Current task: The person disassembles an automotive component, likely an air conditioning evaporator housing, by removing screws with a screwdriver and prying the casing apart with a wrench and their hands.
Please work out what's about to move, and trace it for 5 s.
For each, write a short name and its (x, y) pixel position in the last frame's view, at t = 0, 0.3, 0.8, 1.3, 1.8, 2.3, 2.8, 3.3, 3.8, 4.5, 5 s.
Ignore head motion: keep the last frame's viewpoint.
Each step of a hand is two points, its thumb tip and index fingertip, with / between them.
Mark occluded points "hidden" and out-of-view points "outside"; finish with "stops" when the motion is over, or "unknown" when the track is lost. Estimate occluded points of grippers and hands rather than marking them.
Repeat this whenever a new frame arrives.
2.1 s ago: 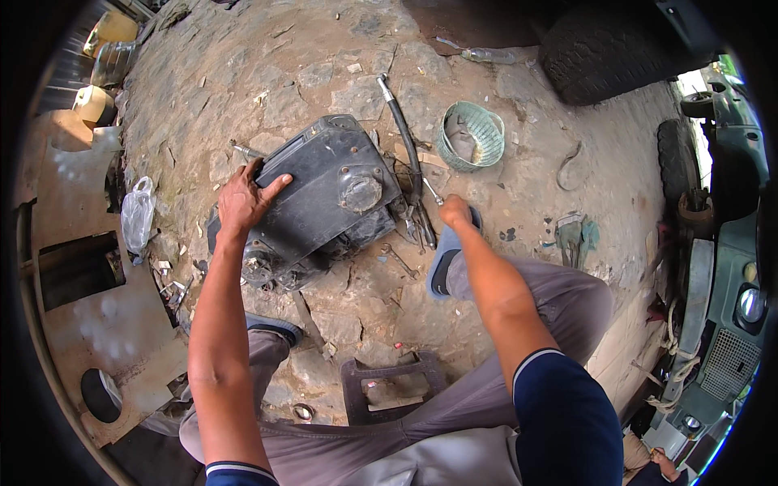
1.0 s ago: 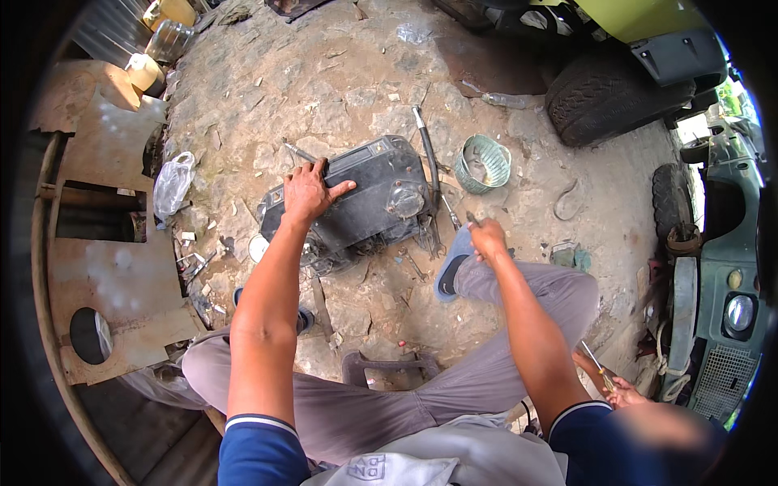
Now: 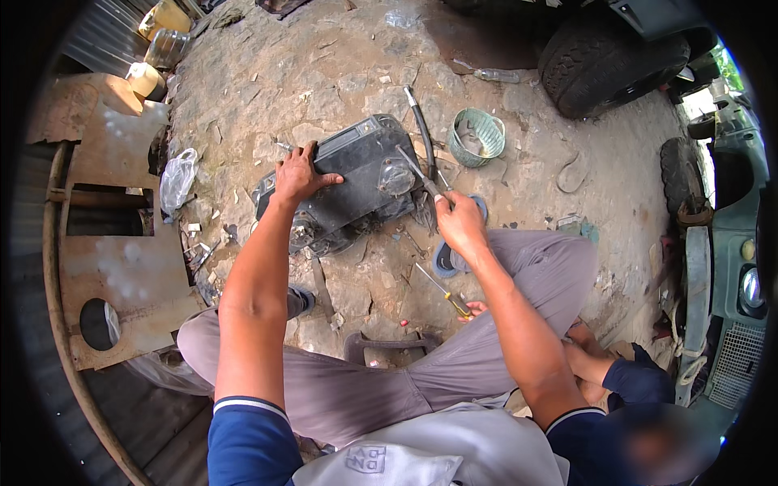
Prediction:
dark grey evaporator housing with hoses: (343, 182) (342, 183) (343, 185) (339, 186) (347, 180) (343, 180) (334, 190) (363, 218) (364, 216) (360, 209) (344, 210)
yellow and black screwdriver: (450, 296) (450, 296) (450, 296) (450, 296) (450, 296) (393, 285) (418, 274) (429, 183) (407, 159) (400, 173) (274, 246)
dark-handled screwdriver: (427, 182) (423, 183) (430, 185) (434, 210) (435, 223) (431, 241) stops
left hand: (338, 185)/(309, 144) (341, 185)/(312, 144) (343, 186)/(316, 148) (342, 186)/(314, 148) (346, 194)/(317, 152) (349, 197)/(318, 155) (349, 178)/(319, 160) (281, 207)/(286, 220) (284, 222)/(296, 225) (295, 221)/(296, 223) (306, 242)/(313, 250)
right hand: (437, 198)/(440, 205) (436, 199)/(441, 204) (447, 188)/(437, 192) (451, 218)/(450, 222) (427, 235)/(444, 232) (396, 305)/(407, 305) (434, 262)/(436, 268) (426, 156)/(429, 178) (437, 167)/(436, 179) (428, 178)/(435, 174) (357, 214)/(361, 198)

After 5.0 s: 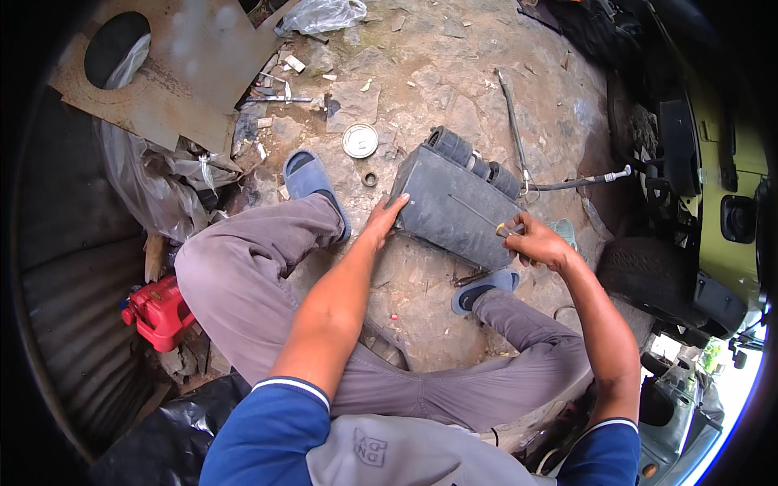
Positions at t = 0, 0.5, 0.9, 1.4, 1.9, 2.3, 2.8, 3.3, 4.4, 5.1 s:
dark grey evaporator housing with hoses: (455, 204) (439, 199) (442, 200) (439, 201) (439, 200) (439, 200) (439, 200) (438, 200) (432, 198) (438, 201)
yellow and black screwdriver: (501, 230) (448, 203) (449, 202) (446, 201) (447, 201) (448, 199) (445, 198) (444, 197) (428, 182) (426, 176)
left hand: (408, 197)/(387, 199) (414, 206)/(389, 201) (415, 206)/(389, 201) (414, 206)/(390, 201) (415, 207)/(390, 201) (414, 206)/(389, 201) (414, 207)/(390, 201) (414, 207)/(389, 201) (422, 217)/(393, 205) (421, 213)/(392, 201)
right hand: (506, 241)/(504, 226) (459, 206)/(473, 212) (460, 205)/(473, 212) (458, 204)/(473, 213) (460, 204)/(471, 212) (460, 203)/(468, 209) (458, 202)/(471, 210) (458, 202)/(470, 210) (455, 193)/(461, 190) (433, 160)/(453, 142)

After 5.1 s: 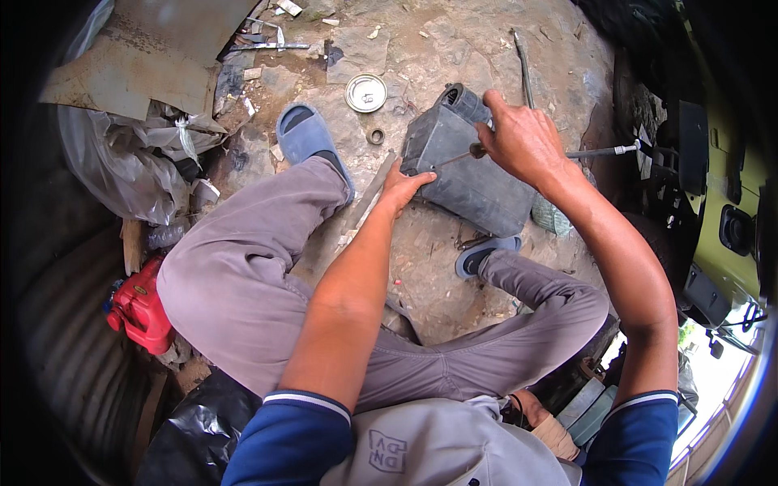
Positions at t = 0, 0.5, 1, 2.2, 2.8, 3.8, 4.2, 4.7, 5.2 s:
yellow and black screwdriver: (477, 151) (489, 146) (476, 154) (458, 163) (482, 176) (578, 215) (566, 222) (571, 222) (566, 217)
left hand: (436, 176)/(399, 159) (431, 174)/(396, 157) (421, 169)/(422, 153) (420, 167)/(418, 154) (420, 166)/(418, 157) (417, 164)/(409, 156) (418, 161)/(401, 160) (414, 163)/(395, 160) (409, 163)/(401, 152)
right hand: (472, 127)/(493, 108) (480, 140)/(495, 125) (476, 153)/(491, 129) (466, 161)/(477, 135) (492, 181)/(492, 164) (591, 237)/(593, 218) (574, 238)/(577, 221) (579, 236)/(581, 219) (575, 231)/(580, 215)

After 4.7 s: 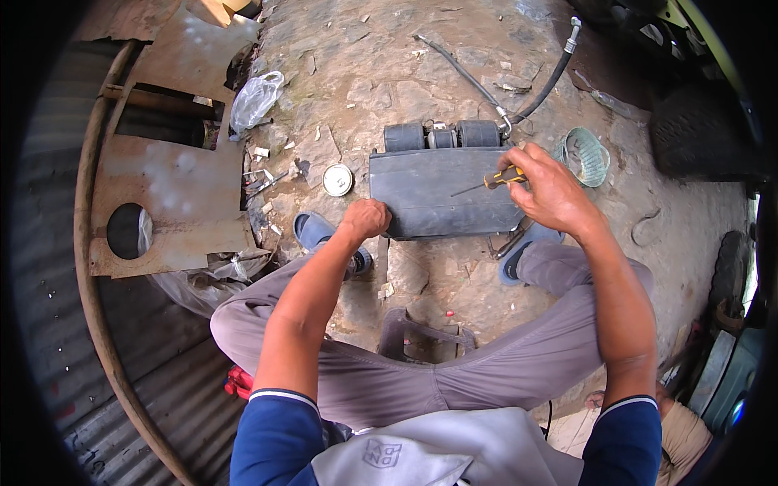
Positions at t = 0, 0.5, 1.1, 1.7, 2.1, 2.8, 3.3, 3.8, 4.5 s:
dark grey evaporator housing with hoses: (445, 187) (445, 187) (445, 187) (445, 187) (445, 187) (445, 187) (447, 183) (443, 169) (440, 158)
yellow and black screwdriver: (494, 180) (486, 180) (477, 186) (479, 188) (487, 193) (553, 240) (530, 238) (538, 223) (551, 203)
left hand: (387, 212)/(375, 217) (384, 214)/(376, 209) (386, 210)/(374, 211) (376, 202)/(368, 211) (333, 200)/(332, 203) (342, 202)/(342, 208) (362, 194)/(378, 196) (365, 155)/(374, 165) (350, 128)/(367, 151)
right hand: (518, 187)/(507, 167) (510, 185)/(505, 165) (494, 187)/(495, 169) (494, 192)/(495, 173) (504, 192)/(509, 179) (549, 195)/(547, 203) (523, 190)/(515, 205) (524, 169)/(519, 185) (529, 148)/(523, 168)

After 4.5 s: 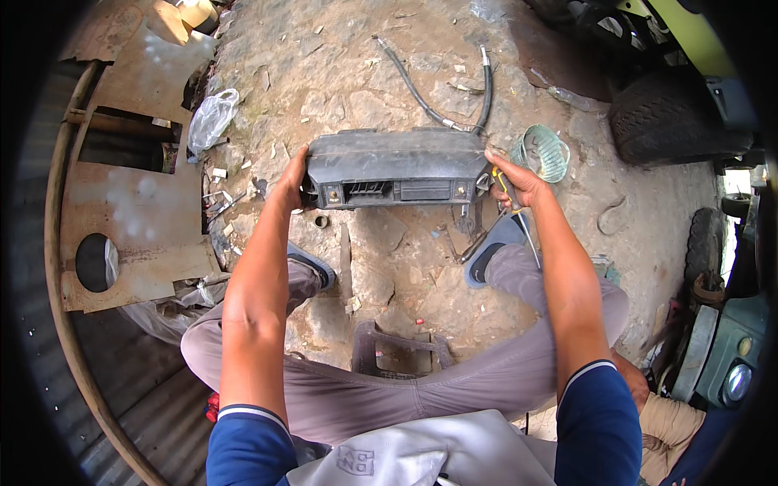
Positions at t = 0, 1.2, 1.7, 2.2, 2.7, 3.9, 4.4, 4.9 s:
dark grey evaporator housing with hoses: (396, 168) (395, 121) (393, 132) (399, 184) (401, 198) (384, 193) stops
yellow and black screwdriver: (513, 204) (499, 173) (496, 183) (503, 218) (504, 224) (476, 106) (308, 147) (309, 140)
left hand: (306, 142)/(324, 165) (299, 122)/(309, 119) (303, 134)/(317, 134) (321, 187)/(341, 193) (325, 199)/(348, 205) (321, 190)/(309, 180) (232, 179)/(224, 164) (230, 193)/(226, 179)
right hand: (486, 151)/(482, 171) (488, 125)/(477, 128) (488, 130)/(476, 133) (480, 167)/(473, 187) (472, 182)/(472, 200) (454, 106)/(481, 115) (296, 144)/(321, 132) (297, 137)/(320, 127)

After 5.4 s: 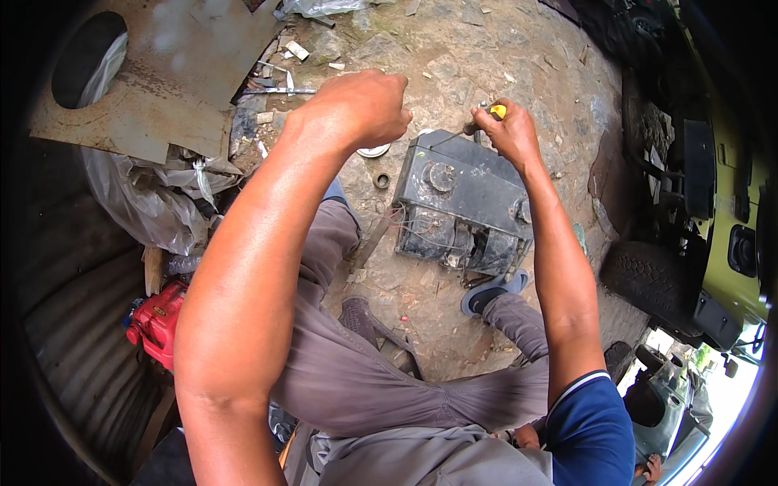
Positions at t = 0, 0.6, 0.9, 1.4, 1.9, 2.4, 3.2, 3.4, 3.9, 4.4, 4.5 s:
yellow and black screwdriver: (477, 124) (460, 122) (462, 121) (458, 117) (457, 121) (458, 122) (450, 130) (451, 135) stops
left hand: (407, 116)/(389, 87) (416, 117)/(403, 86) (417, 118)/(403, 87) (420, 119)/(405, 90) (421, 121)/(407, 91) (420, 121)/(408, 92) (412, 142)/(411, 135) (420, 154)/(421, 143) (421, 149)/(423, 142) stops
right hand: (475, 112)/(492, 119) (458, 119)/(473, 108) (457, 114)/(470, 96) (452, 113)/(466, 97) (454, 107)/(468, 90) (448, 106)/(462, 88) (455, 117)/(464, 100) (454, 121)/(470, 114) (458, 115)/(460, 92) (465, 117)/(468, 110) (467, 121)/(466, 113)

